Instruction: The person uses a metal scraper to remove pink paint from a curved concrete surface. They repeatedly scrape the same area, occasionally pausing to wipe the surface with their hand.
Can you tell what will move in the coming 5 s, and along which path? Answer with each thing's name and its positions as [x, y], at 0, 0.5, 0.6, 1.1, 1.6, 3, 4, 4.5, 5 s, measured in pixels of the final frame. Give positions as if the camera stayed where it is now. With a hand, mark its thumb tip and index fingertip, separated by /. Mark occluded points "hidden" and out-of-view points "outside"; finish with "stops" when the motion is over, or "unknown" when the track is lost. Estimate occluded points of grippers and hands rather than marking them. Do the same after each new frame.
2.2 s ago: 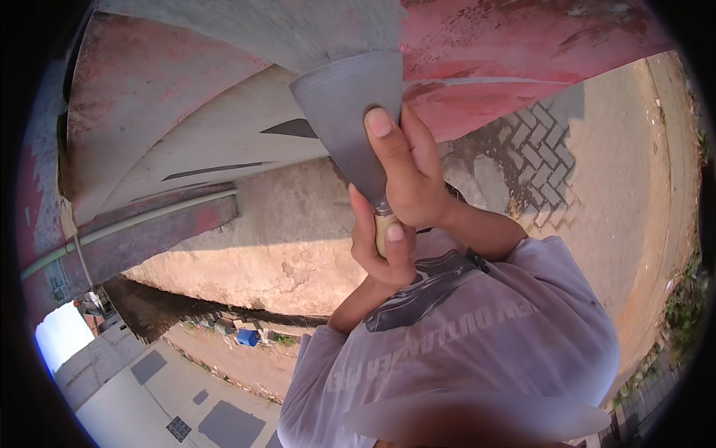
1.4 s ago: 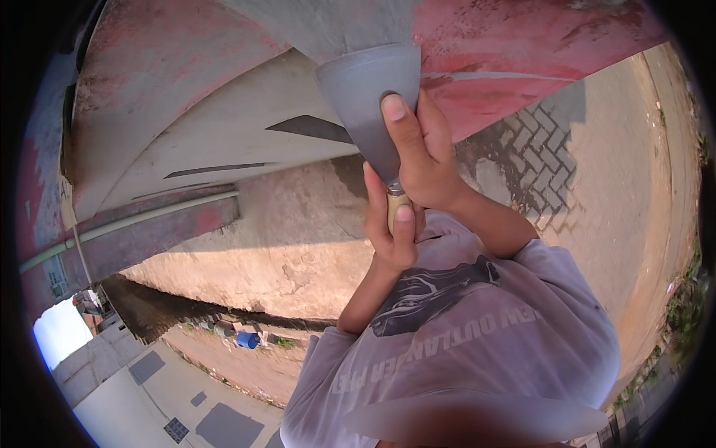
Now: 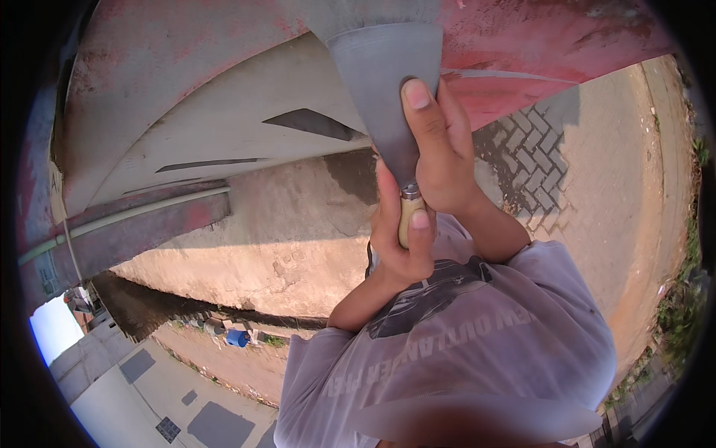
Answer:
metal scraper with wooden handle: [394, 112] [393, 118] [399, 118] [398, 115] [406, 170] [374, 174] [421, 126] [357, 104] [379, 95]
left hand: [413, 212]/[356, 154] [419, 216]/[376, 158] [421, 215]/[385, 157] [422, 220]/[377, 160] [401, 229]/[387, 185] [390, 222]/[378, 187] [437, 222]/[390, 138] [391, 181]/[357, 122] [404, 162]/[373, 108]
right hand: [419, 78]/[373, 78] [417, 80]/[382, 88] [418, 79]/[380, 85] [433, 68]/[394, 82] [438, 121]/[419, 138] [448, 121]/[530, 56] [439, 109]/[417, 106] [359, 100]/[361, 112] [379, 93]/[401, 112]

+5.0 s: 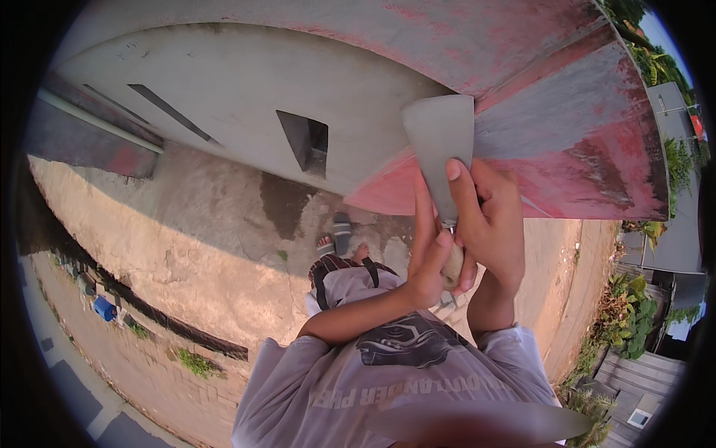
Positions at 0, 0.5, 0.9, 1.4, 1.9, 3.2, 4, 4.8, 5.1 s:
metal scraper with wooden handle: [443, 166] [443, 163] [377, 132] [424, 248] [415, 252] [452, 189] [472, 185] [473, 191] [482, 196]
left hand: [445, 228]/[414, 168] [447, 229]/[413, 173] [398, 219]/[365, 149] [293, 263]/[296, 251] [339, 253]/[354, 250] [422, 272]/[412, 194] [429, 305]/[404, 188] [418, 308]/[424, 212] [439, 325]/[446, 222]
right hand: [452, 166]/[451, 188] [454, 163]/[450, 186] [389, 127]/[392, 141] [432, 244]/[420, 250] [424, 250]/[414, 243] [475, 188]/[462, 165] [499, 184]/[475, 153] [497, 187]/[472, 166] [498, 191]/[473, 171]

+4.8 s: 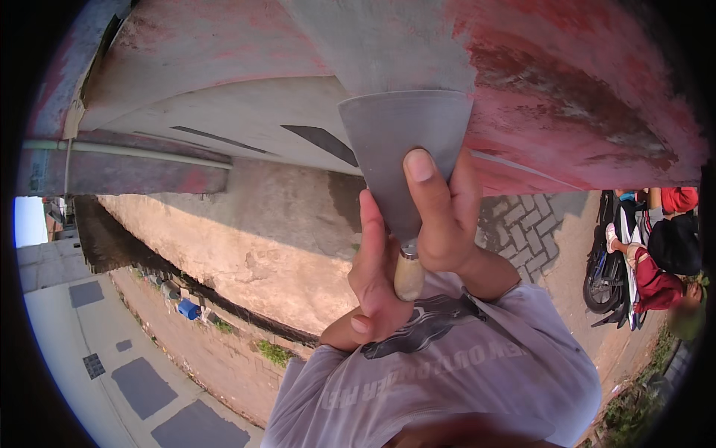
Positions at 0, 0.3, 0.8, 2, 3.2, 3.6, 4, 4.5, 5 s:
metal scraper with wooden handle: [405, 174] [411, 178] [408, 182] [402, 183] [409, 189] [407, 179] [411, 172] [405, 180] [408, 171]
left hand: [355, 304]/[365, 204] [366, 325]/[378, 214] [354, 328]/[377, 208] [342, 343]/[353, 211] [351, 349]/[356, 230] [348, 350]/[355, 218] [347, 347]/[361, 214] [356, 345]/[349, 213] [334, 360]/[345, 209]
right hand: [419, 164]/[390, 145] [422, 168]/[391, 150] [420, 155]/[390, 137] [410, 157]/[385, 134] [423, 171]/[395, 148] [426, 154]/[400, 136] [423, 157]/[392, 137] [414, 158]/[388, 133] [432, 157]/[401, 128]

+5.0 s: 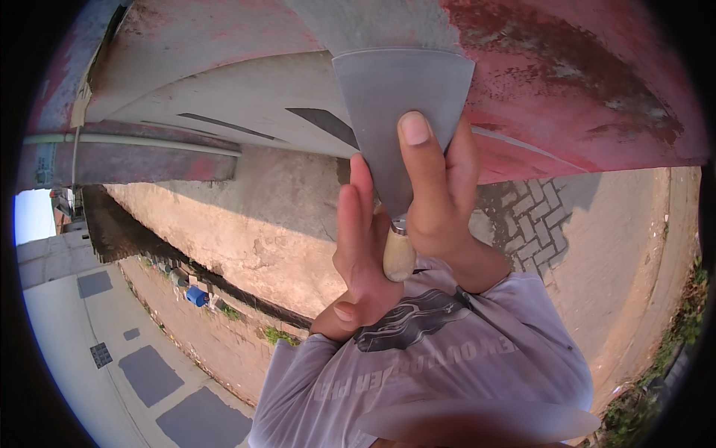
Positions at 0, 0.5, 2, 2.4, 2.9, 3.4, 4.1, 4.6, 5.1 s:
metal scraper with wooden handle: [401, 140] [407, 143] [396, 154] [410, 178] [449, 231] [434, 221] [392, 194] [398, 164] [394, 165]
left hand: [326, 338]/[339, 180] [331, 338]/[340, 176] [316, 348]/[314, 191] [347, 332]/[356, 156] [359, 281]/[364, 262] [306, 298]/[302, 289] [394, 252]/[387, 214] [399, 217]/[408, 178] [395, 218]/[406, 188]
right hand: [423, 124]/[395, 99] [420, 121]/[387, 99] [416, 115]/[388, 95] [428, 104]/[405, 88] [453, 225]/[445, 224] [451, 358]/[457, 357] [396, 179]/[392, 175] [412, 145]/[397, 146] [403, 148]/[390, 150]

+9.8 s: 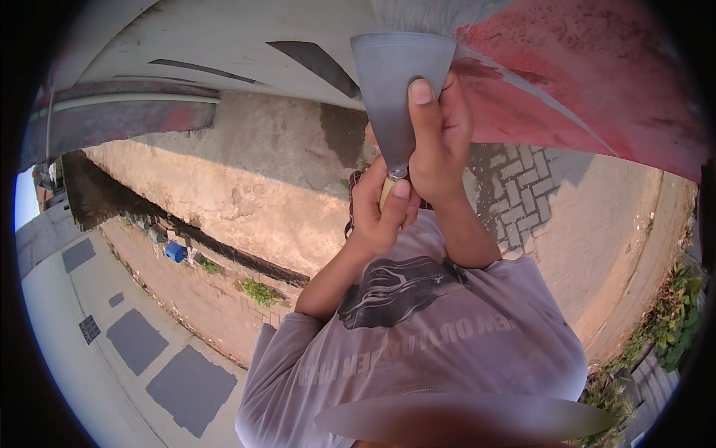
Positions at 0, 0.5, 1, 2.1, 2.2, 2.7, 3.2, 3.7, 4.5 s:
metal scraper with wooden handle: [401, 106] [406, 107] [401, 108] [400, 105] [402, 85] [420, 162] [414, 123] [432, 77] [410, 195]
left hand: [396, 181]/[412, 151] [402, 178]/[416, 151] [399, 178]/[414, 149] [398, 174]/[413, 145] [401, 175]/[415, 141] [407, 213]/[416, 193] [405, 179]/[422, 154] [432, 145]/[446, 135] [384, 234]/[397, 221]
right hand: [416, 85]/[398, 89] [422, 85]/[404, 86] [420, 85]/[406, 87] [414, 76]/[397, 79] [425, 75]/[402, 73] [436, 153]/[425, 148] [429, 127]/[421, 133] [454, 79]/[444, 95] [446, 194]/[437, 190]

